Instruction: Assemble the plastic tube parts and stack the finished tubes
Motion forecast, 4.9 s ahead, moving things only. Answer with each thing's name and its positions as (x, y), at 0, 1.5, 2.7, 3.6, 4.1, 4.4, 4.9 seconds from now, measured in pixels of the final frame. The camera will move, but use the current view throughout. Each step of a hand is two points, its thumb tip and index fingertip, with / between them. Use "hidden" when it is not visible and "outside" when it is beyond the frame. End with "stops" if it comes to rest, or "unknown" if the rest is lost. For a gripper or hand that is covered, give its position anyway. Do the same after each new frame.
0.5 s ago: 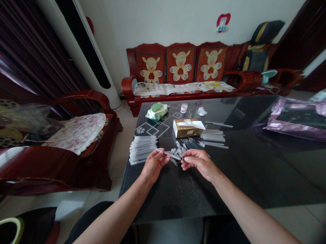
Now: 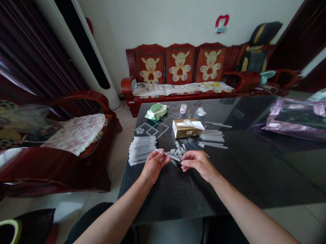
right hand: (182, 162)/(182, 161) (182, 159)/(181, 158) (182, 156)/(182, 156) stops

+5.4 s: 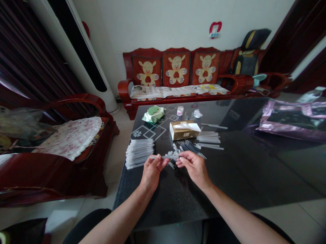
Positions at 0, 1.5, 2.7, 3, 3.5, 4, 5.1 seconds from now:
translucent plastic pen tube: (165, 157) (165, 157) (166, 158) (165, 161) (158, 158) (165, 168) (168, 172)
left hand: (162, 156)/(160, 158) (161, 155)/(160, 158) (162, 156)/(161, 159) (162, 156)/(162, 159) (160, 154)/(162, 154) (167, 159)/(169, 161) (173, 165)/(176, 167)
right hand: (180, 157)/(179, 156) (181, 157)/(180, 157) (181, 159)/(181, 166) (177, 169)/(178, 174) (205, 144)/(204, 146) (188, 159)/(186, 160) (185, 155)/(183, 154)

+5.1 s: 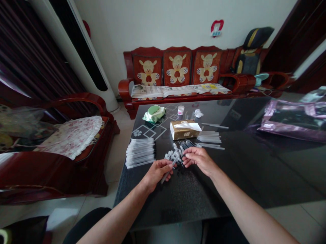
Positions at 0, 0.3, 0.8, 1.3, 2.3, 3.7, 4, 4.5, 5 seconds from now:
translucent plastic pen tube: (169, 171) (169, 171) (166, 168) (168, 171) (171, 166) (180, 181) (178, 173) (170, 161) (170, 162)
small translucent pen cap: hidden hidden hidden (183, 157) (186, 157) (170, 163) (167, 160) (160, 155) (161, 155)
left hand: (173, 165)/(176, 167) (173, 165)/(177, 167) (168, 160)/(171, 164) (170, 162)/(173, 165) (174, 166)/(175, 167) (172, 161)/(173, 166) (169, 158)/(170, 162) (161, 154)/(162, 153) (161, 153)/(163, 153)
right hand: (186, 155)/(184, 154) (186, 156)/(184, 154) (196, 161)/(193, 160) (186, 157)/(188, 158) (188, 158)/(188, 157) (173, 172)/(178, 176) (173, 165)/(175, 173) (175, 164)/(172, 165) (175, 164)/(174, 167)

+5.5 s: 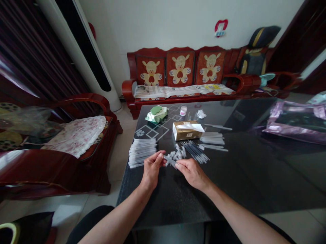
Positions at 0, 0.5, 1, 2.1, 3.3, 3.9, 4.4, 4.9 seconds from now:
translucent plastic pen tube: (173, 162) (172, 162) (166, 156) (147, 163) (143, 164) (143, 164) (143, 164) hidden
small translucent pen cap: (163, 156) (162, 155) (156, 151) hidden hidden hidden hidden hidden
thin black ink refill: hidden hidden hidden hidden (203, 154) (201, 148) (176, 166) (163, 161)
left hand: (163, 154)/(166, 152) (162, 154)/(165, 151) (157, 148)/(158, 147) (152, 155)/(155, 155) (174, 170)/(178, 168) (174, 167)/(178, 165) (168, 157)/(170, 161) (162, 152)/(163, 158)
right hand: (177, 165)/(181, 174) (177, 163)/(175, 171) (179, 158)/(174, 165) (181, 164)/(179, 167) (212, 157)/(211, 158) (209, 158)/(208, 159) (189, 168)/(188, 169) (191, 161)/(189, 163)

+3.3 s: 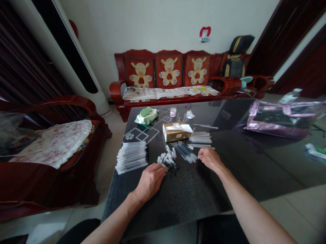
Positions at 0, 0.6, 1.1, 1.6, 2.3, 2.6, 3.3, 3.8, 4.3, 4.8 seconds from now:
translucent plastic pen tube: (204, 147) (204, 147) (204, 147) (204, 147) (204, 147) (198, 147) (197, 146) (200, 149) (192, 156) (179, 155)
thin black ink refill: (192, 153) (190, 148) (166, 168) (152, 164) (157, 163) (159, 166) (159, 168) (160, 171) (164, 179) (169, 192)
left hand: (164, 173)/(168, 170) (164, 169)/(168, 167) (157, 160)/(160, 163) (151, 155)/(153, 161) (154, 159)/(155, 159) (157, 160)/(157, 163) (158, 160)/(159, 164) (159, 161)/(160, 166) (164, 165)/(166, 170) (174, 175)/(175, 185)
right hand: (201, 156)/(200, 157) (198, 157)/(197, 158) (179, 169)/(178, 170) (181, 162)/(179, 163) (203, 148)/(201, 148) (197, 148)/(195, 149) (199, 149)/(198, 149) (204, 150)/(204, 150) (193, 151)/(194, 154) (183, 151)/(184, 152)

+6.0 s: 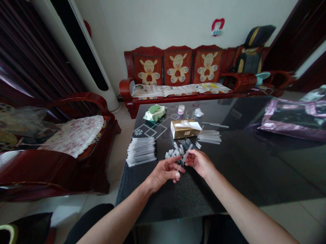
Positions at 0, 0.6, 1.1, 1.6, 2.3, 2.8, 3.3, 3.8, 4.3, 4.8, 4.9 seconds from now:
translucent plastic pen tube: (187, 154) (180, 176) (170, 163) (169, 159) (171, 159) (169, 157) stops
small black pen tip: hidden hidden hidden (186, 163) (188, 158) (180, 159) (178, 159) (179, 158) stops
left hand: (181, 175)/(182, 158) (174, 161)/(177, 165) (165, 154)/(165, 157) (162, 153)/(162, 154) (164, 153)/(164, 155) (161, 154)/(162, 154) stops
right hand: (188, 151)/(187, 153) (176, 167)/(176, 172) (204, 148)/(202, 150) (189, 162)/(188, 163) (188, 160)/(188, 160) (182, 159)/(182, 159) (181, 160)/(181, 159) (181, 157)/(181, 158) (181, 156)/(181, 160) stops

